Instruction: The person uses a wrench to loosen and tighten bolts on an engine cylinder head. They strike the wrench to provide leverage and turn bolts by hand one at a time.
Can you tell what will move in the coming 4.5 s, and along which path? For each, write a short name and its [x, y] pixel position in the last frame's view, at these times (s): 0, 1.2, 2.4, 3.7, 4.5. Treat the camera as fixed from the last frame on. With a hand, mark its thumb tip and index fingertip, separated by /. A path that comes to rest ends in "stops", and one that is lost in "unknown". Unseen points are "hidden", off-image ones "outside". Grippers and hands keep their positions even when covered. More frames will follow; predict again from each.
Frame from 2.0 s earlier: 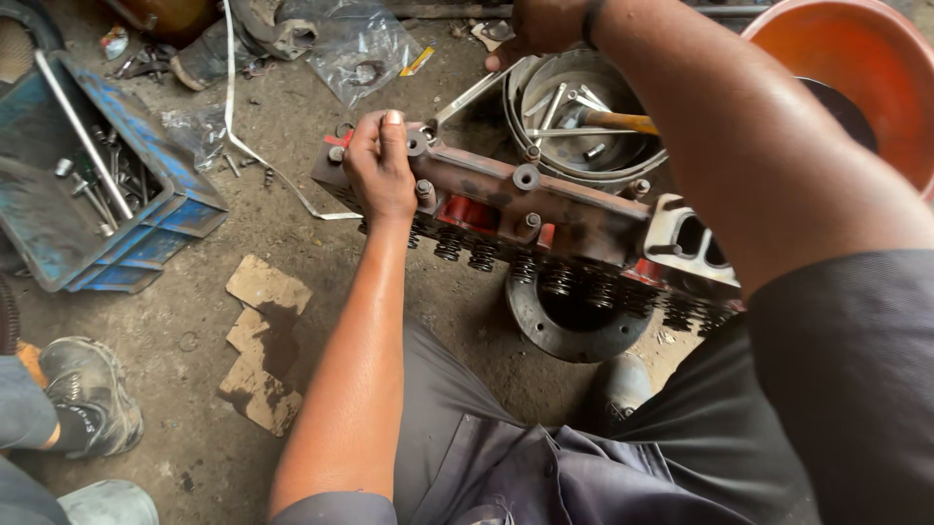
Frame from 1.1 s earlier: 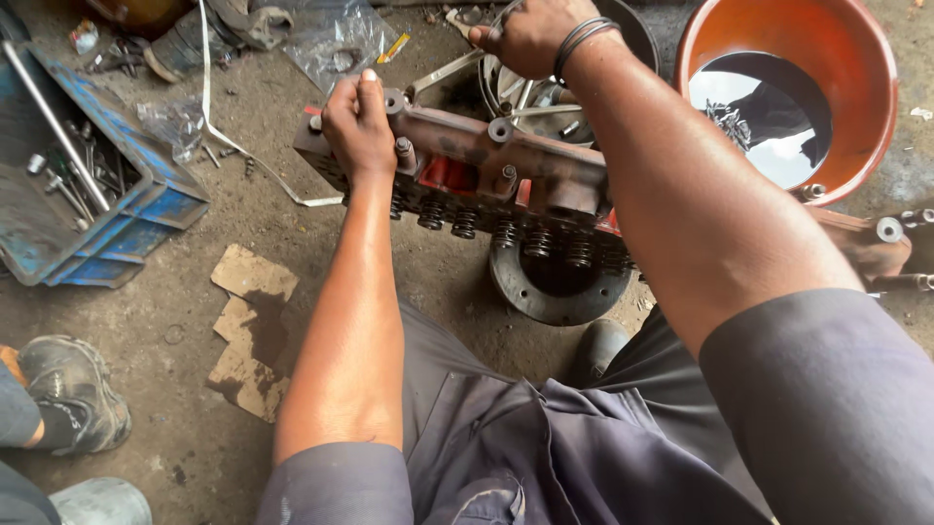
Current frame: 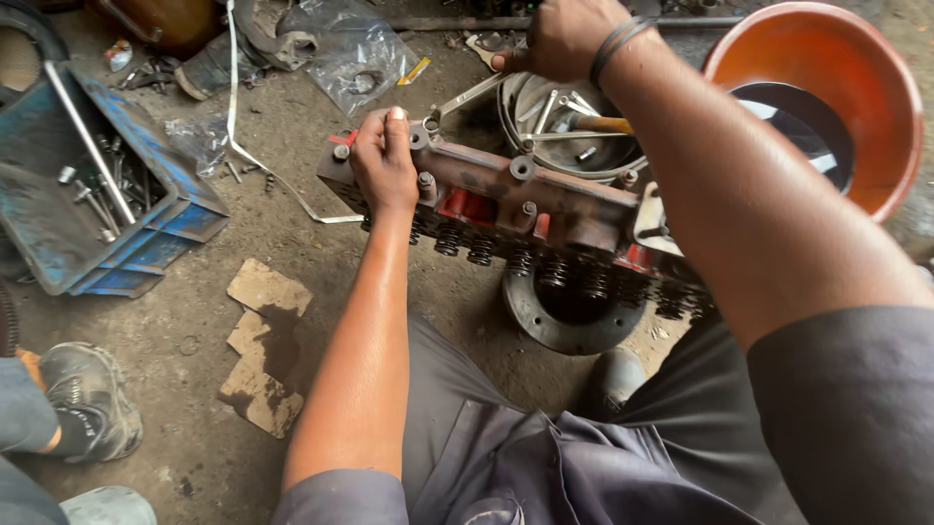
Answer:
long ring wrench: [487, 85] [482, 102] [498, 104] [551, 67] [650, 149]
open-end wrench: hidden hidden hidden [391, 125] [548, 119]
left hand: [395, 111]/[404, 119] [393, 116]/[404, 123] [395, 110]/[401, 130] [406, 104]/[406, 129] [563, 142]/[560, 135]
right hand: [491, 65]/[545, 50] [490, 78]/[539, 71] [527, 85]/[553, 92] [567, 57]/[621, 86] [670, 140]/[716, 153]

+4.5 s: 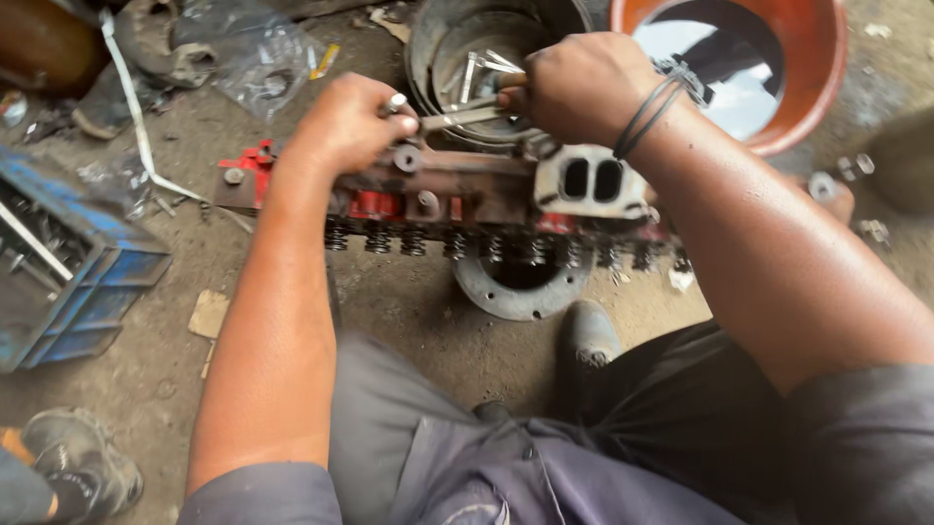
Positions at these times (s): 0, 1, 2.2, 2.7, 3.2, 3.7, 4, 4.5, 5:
long ring wrench: [489, 112] [515, 71] [521, 66] [514, 69] [514, 70] [509, 76] [492, 97] [446, 77] [476, 128]
open-end wrench: [388, 106] [332, 148] [357, 117] [342, 138] [347, 143] [346, 149] [325, 126] [327, 145] [316, 148]
left hand: [409, 126]/[408, 120] [420, 133]/[409, 125] [430, 113]/[418, 104] [422, 125]/[417, 118] [414, 121]/[404, 119] [408, 128]/[401, 126] [377, 103]/[369, 112] [354, 119]/[360, 122] [345, 122]/[351, 122]
right hand: [500, 100]/[554, 101] [524, 92]/[561, 91] [530, 90]/[568, 96] [530, 88]/[567, 95] [529, 94]/[566, 98] [523, 92]/[561, 101] [501, 75]/[556, 94] [439, 62]/[484, 31] [488, 131]/[529, 134]

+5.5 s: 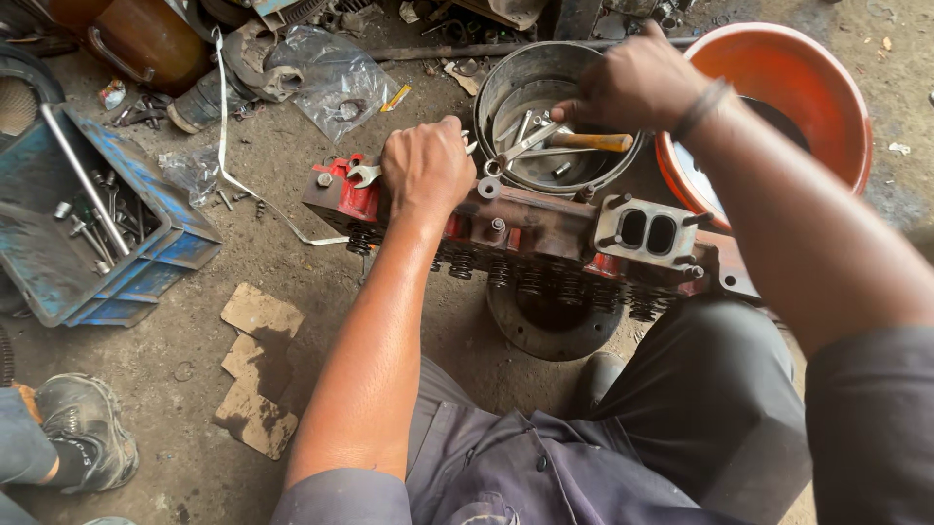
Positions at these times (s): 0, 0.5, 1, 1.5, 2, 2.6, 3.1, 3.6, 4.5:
long ring wrench: [546, 134] [526, 127] [561, 152] [568, 165] [530, 121] [526, 123] [524, 126] [545, 130] [562, 143]
left hand: [446, 140]/[450, 141] [443, 142]/[448, 144] [445, 136]/[448, 145] [451, 135]/[452, 143] [447, 140]/[451, 145] [437, 139]/[445, 151] [435, 141]/[437, 154] stops
right hand: [556, 120]/[599, 113] [530, 111]/[562, 94] [588, 143]/[619, 142] [592, 158]/[623, 170] [534, 106]/[564, 79] [528, 106]/[575, 81] [522, 97]/[573, 96] [559, 90]/[584, 111] [591, 137]/[606, 141]

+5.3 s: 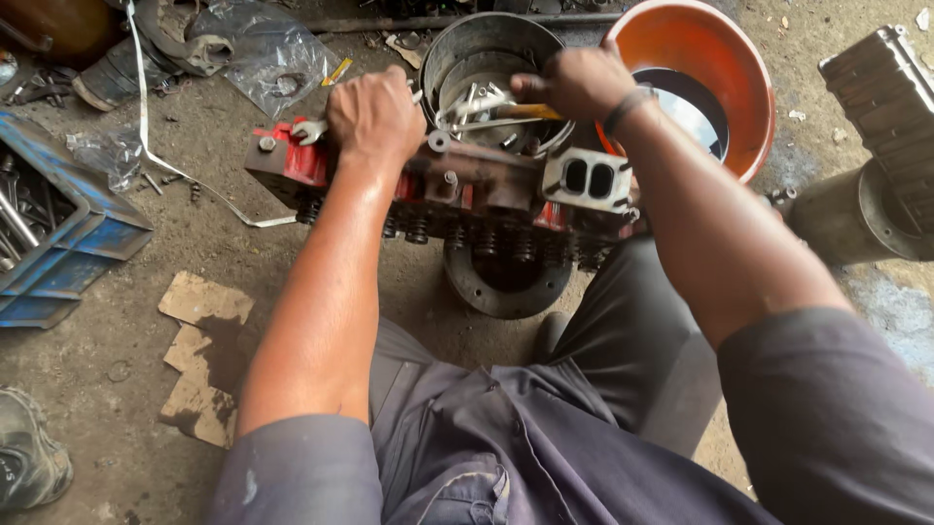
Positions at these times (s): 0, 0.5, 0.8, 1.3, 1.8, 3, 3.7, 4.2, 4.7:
long ring wrench: [496, 101] [519, 180] [519, 183] [518, 216] [421, 284] [528, 217] [505, 270] [388, 283] [515, 259]
open-end wrench: [358, 115] [408, 141] [410, 155] stops
left hand: [383, 91]/[390, 111] [454, 154]/[424, 129] [445, 173]/[430, 141] [441, 173]/[421, 142] [449, 183]/[428, 147] stops
right hand: [512, 82]/[557, 99] [534, 180]/[591, 207] [533, 183]/[596, 208] [536, 230]/[553, 239] [418, 308]/[413, 308] [561, 223]/[560, 231] [516, 298]/[507, 299] [376, 309]/[369, 311] [533, 291]/[523, 300]

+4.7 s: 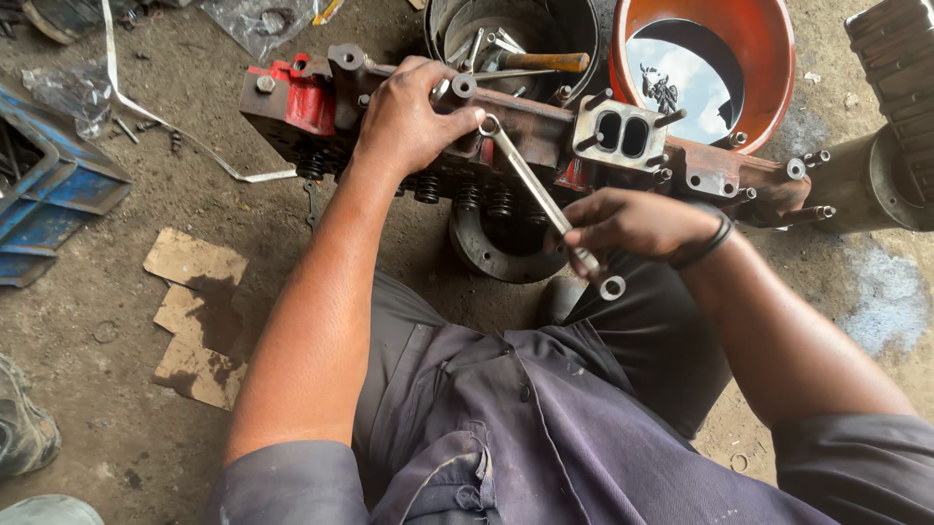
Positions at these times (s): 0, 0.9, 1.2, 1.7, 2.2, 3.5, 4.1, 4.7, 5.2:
long ring wrench: [549, 207] [460, 236] [564, 177] [502, 240] [561, 167] [554, 185] [561, 154] [565, 169] [549, 202]
open-end wrench: [436, 95] [436, 99] [439, 95] [433, 95] [436, 94] [430, 111] [440, 105] [399, 155] [403, 157]
left hand: [480, 119]/[454, 83] [477, 121]/[455, 85] [473, 119]/[453, 86] [483, 124]/[451, 82] [465, 117]/[449, 81] [468, 119]/[445, 83] [478, 113]/[452, 89] [474, 179]/[445, 80] [467, 163]/[447, 85]
right hand: [568, 241]/[555, 251] [451, 265]/[438, 270] [583, 195]/[593, 219] [499, 263]/[489, 269] [588, 177]/[577, 202] [571, 188]/[561, 227] [584, 182]/[607, 178] [581, 187]/[598, 219] [561, 219]/[575, 243]

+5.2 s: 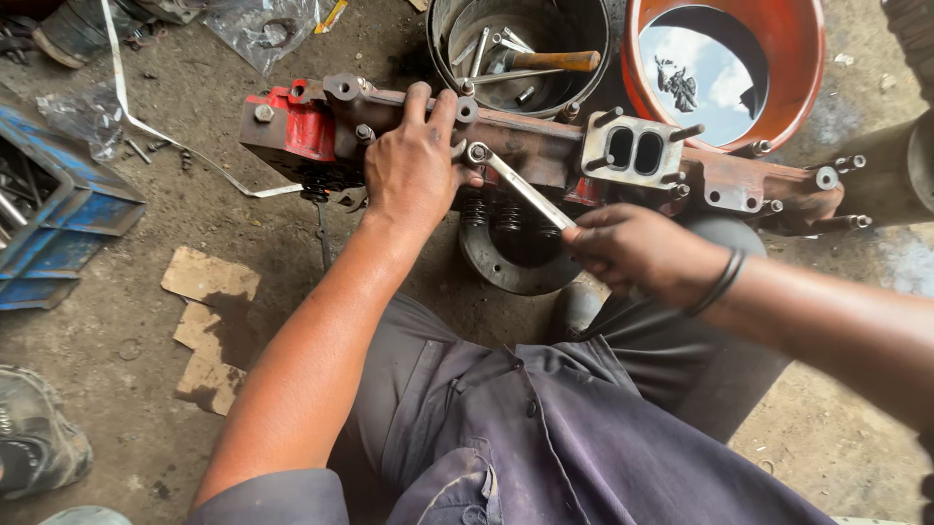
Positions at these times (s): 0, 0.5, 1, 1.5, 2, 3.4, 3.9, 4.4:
long ring wrench: [555, 216] [553, 219] [553, 216] [544, 216] [514, 234] [511, 228] [569, 191] [567, 174]
open-end wrench: [404, 174] [400, 174] [300, 31] [350, 24] [355, 21] [329, 31] stops
left hand: [470, 176]/[446, 99] [474, 178]/[441, 94] outside/[321, 28] [376, 2]/[375, 36] [385, 8]/[379, 42] [357, 13]/[355, 44] stops
right hand: [568, 233]/[582, 258] [565, 222]/[568, 254] [556, 231]/[575, 262] [544, 239]/[578, 271] [506, 257]/[536, 291] [524, 261]/[516, 281] [575, 195]/[602, 227] [582, 178]/[608, 202]

